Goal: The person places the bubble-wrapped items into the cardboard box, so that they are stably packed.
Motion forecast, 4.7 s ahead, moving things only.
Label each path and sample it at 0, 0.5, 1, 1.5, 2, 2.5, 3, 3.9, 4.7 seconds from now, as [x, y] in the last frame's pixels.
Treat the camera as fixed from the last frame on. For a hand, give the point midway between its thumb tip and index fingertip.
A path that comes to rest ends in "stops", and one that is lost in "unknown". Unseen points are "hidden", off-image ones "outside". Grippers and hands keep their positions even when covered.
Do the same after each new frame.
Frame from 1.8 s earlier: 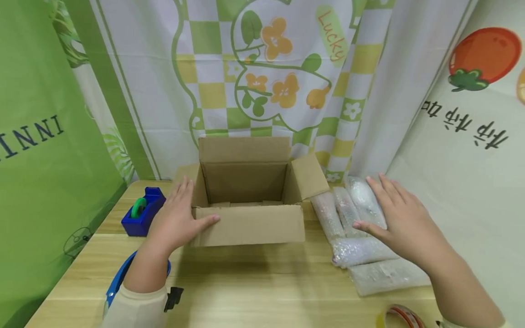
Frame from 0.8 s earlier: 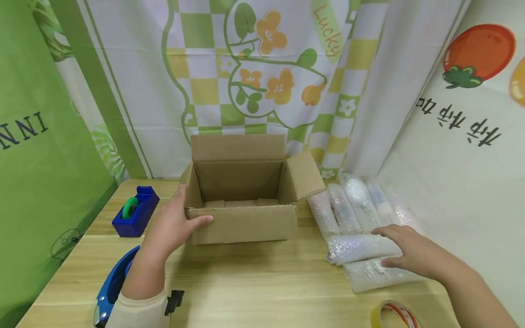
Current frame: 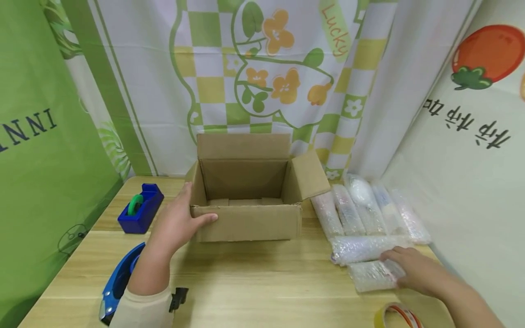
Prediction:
whitish bubble-wrapped packet: [386, 273] [382, 250] [357, 190] [294, 154] [259, 154] [246, 169] [239, 180] [255, 211] [255, 211]
open cardboard box: [247, 193] [246, 194] [246, 196] [246, 197] [244, 199] [238, 202] stops
right hand: [389, 272] [389, 248] [368, 193] [309, 155] [268, 154] [254, 168] [249, 180] [260, 167] [344, 189]

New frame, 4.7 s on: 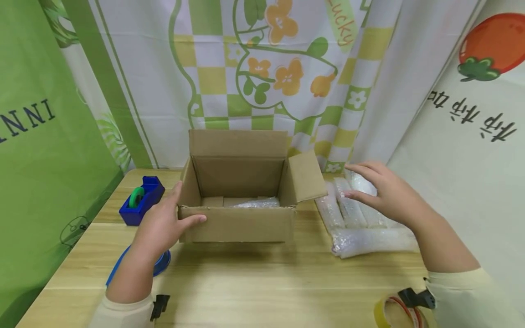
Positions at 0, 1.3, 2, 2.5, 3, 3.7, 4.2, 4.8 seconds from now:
lavender bubble-wrapped roll: [374, 241] [372, 244] [377, 212] [352, 160] [298, 141] [246, 152] [237, 169] [236, 172]
right hand: [347, 181] [377, 244] [384, 210] [363, 165] [317, 146] [264, 152] [252, 167] [252, 171]

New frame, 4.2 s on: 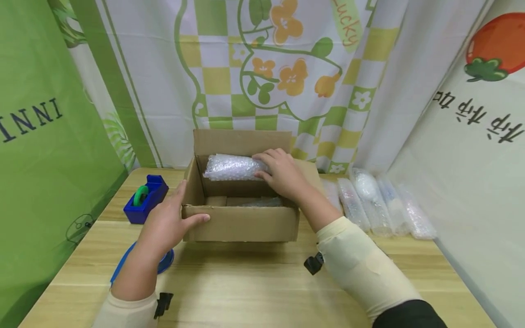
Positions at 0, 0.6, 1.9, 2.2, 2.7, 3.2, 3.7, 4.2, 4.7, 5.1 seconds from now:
lavender bubble-wrapped roll: [241, 169] [240, 172] [245, 196] stops
pink bubble-wrapped packet: [331, 194] [331, 194] [331, 194] [331, 194] [331, 194] [339, 208] [339, 208] [344, 192] [348, 159] [340, 137]
right hand: [256, 167] [256, 171] [302, 141] [339, 147] [337, 187] [334, 204] [337, 205] [345, 188] [356, 161] [349, 139]

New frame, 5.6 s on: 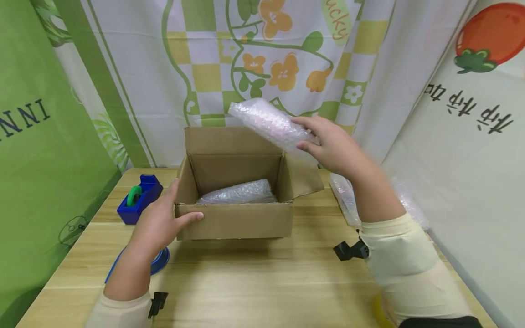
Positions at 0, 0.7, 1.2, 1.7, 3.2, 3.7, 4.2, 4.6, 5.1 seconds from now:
pink bubble-wrapped packet: [275, 127] [233, 184] [237, 201] stops
bubble-wrapped tube with red print: [345, 200] [345, 200] [345, 200] [345, 200] [346, 197] [346, 198] [346, 198] [347, 196] [344, 162]
right hand: [296, 133] [258, 180] [262, 182] [291, 152] [350, 198] [351, 200] [351, 199] [351, 194] [352, 165]

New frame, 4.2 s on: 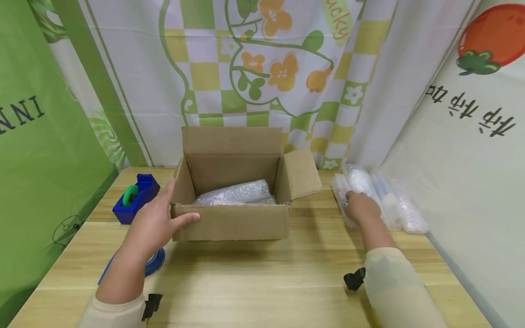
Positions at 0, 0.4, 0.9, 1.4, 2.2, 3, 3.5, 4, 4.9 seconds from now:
bubble-wrapped tube with red print: [345, 200] [346, 198] [343, 164] [324, 129] [245, 148] [244, 181] stops
right hand: [350, 201] [350, 196] [351, 167] [334, 134] [264, 150] [263, 155] [298, 139] [349, 149] [368, 199]

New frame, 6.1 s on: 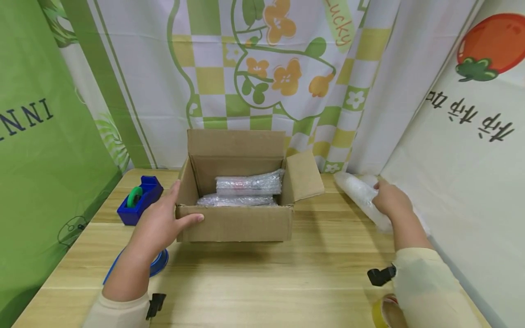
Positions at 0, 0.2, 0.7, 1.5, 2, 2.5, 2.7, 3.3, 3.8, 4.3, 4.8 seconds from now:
bubble-wrapped white round-headed item: [364, 198] [362, 190] [355, 158] [269, 139] [236, 192] [235, 198] stops
right hand: [378, 192] [377, 187] [375, 159] [305, 144] [260, 186] [257, 200] [259, 194] [333, 146] [373, 163] [376, 196] [379, 206]

